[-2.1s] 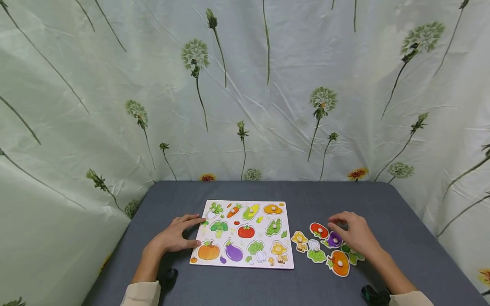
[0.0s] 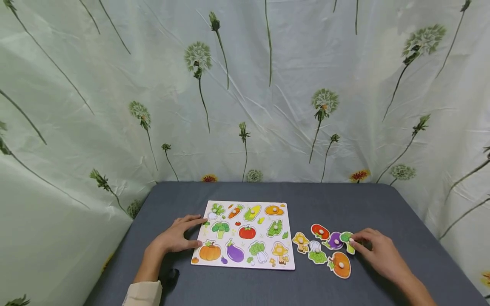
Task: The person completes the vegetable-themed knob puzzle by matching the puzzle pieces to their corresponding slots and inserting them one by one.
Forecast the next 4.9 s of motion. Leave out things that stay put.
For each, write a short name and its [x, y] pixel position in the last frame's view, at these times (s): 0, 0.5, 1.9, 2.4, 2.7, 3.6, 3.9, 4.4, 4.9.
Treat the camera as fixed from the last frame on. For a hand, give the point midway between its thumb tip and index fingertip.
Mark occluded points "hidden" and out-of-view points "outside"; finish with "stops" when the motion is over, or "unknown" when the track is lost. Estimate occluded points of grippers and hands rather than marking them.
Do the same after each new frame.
green broccoli puzzle piece: [348, 241] [330, 233] [269, 224] [253, 224] [244, 225] [221, 229] stops
right hand: [348, 245] [330, 236] [267, 227] [252, 227] [242, 228] [221, 231] [217, 230] stops

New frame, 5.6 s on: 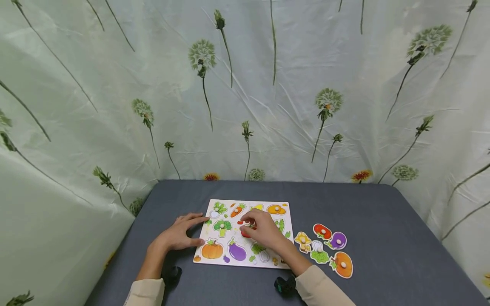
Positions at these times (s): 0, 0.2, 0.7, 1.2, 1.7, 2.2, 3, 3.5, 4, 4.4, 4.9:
red tomato puzzle piece: [322, 231] [322, 231] [322, 231] [322, 231] [322, 231] [322, 231] [322, 231] [324, 226] [321, 224] [312, 221] [296, 221]
right hand: [238, 226] [248, 223] [273, 221] [300, 224] [317, 229] [320, 233] [320, 233] [323, 228] [321, 225] [313, 223] [295, 223]

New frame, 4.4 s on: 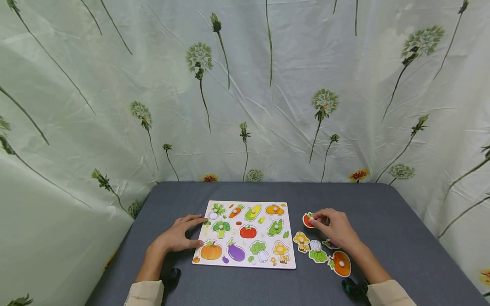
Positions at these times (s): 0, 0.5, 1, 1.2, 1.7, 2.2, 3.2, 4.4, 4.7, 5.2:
red tomato puzzle piece: [310, 220] [295, 221] [277, 222] [272, 222] [258, 225] [251, 230] stops
right hand: [311, 222] [294, 223] [276, 224] [271, 225] [257, 228] [249, 232] [244, 233] [251, 231] [259, 230] [277, 225]

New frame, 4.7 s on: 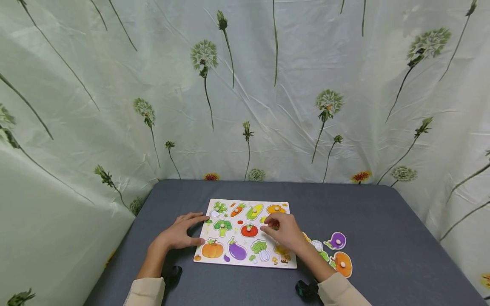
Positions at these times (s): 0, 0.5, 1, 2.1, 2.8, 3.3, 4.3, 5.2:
orange pumpkin puzzle piece: [342, 264] [342, 264] [342, 264] [342, 264] [344, 267] [344, 266] [338, 251] [314, 239]
right hand: [260, 229] [279, 225] [294, 228] [330, 247] [338, 264] [340, 267] [334, 253] [312, 241]

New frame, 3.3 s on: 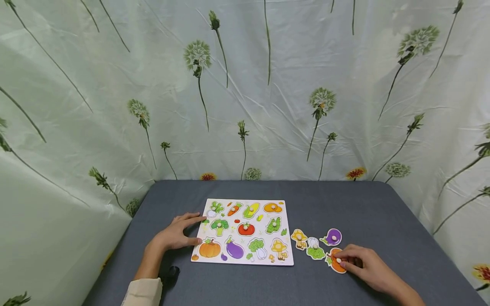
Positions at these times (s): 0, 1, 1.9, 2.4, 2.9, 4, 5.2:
orange pumpkin puzzle piece: [337, 260] [331, 245] [307, 234] [288, 236] [270, 235] [232, 238] [208, 247]
right hand: [336, 263] [330, 249] [307, 238] [287, 239] [268, 239] [229, 242] [203, 249]

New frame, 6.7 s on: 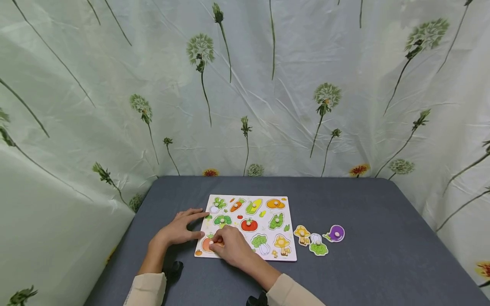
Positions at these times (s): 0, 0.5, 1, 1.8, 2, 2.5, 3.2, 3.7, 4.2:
right hand: [207, 247] [217, 241] [255, 230] [323, 216] [331, 220] [336, 232] stops

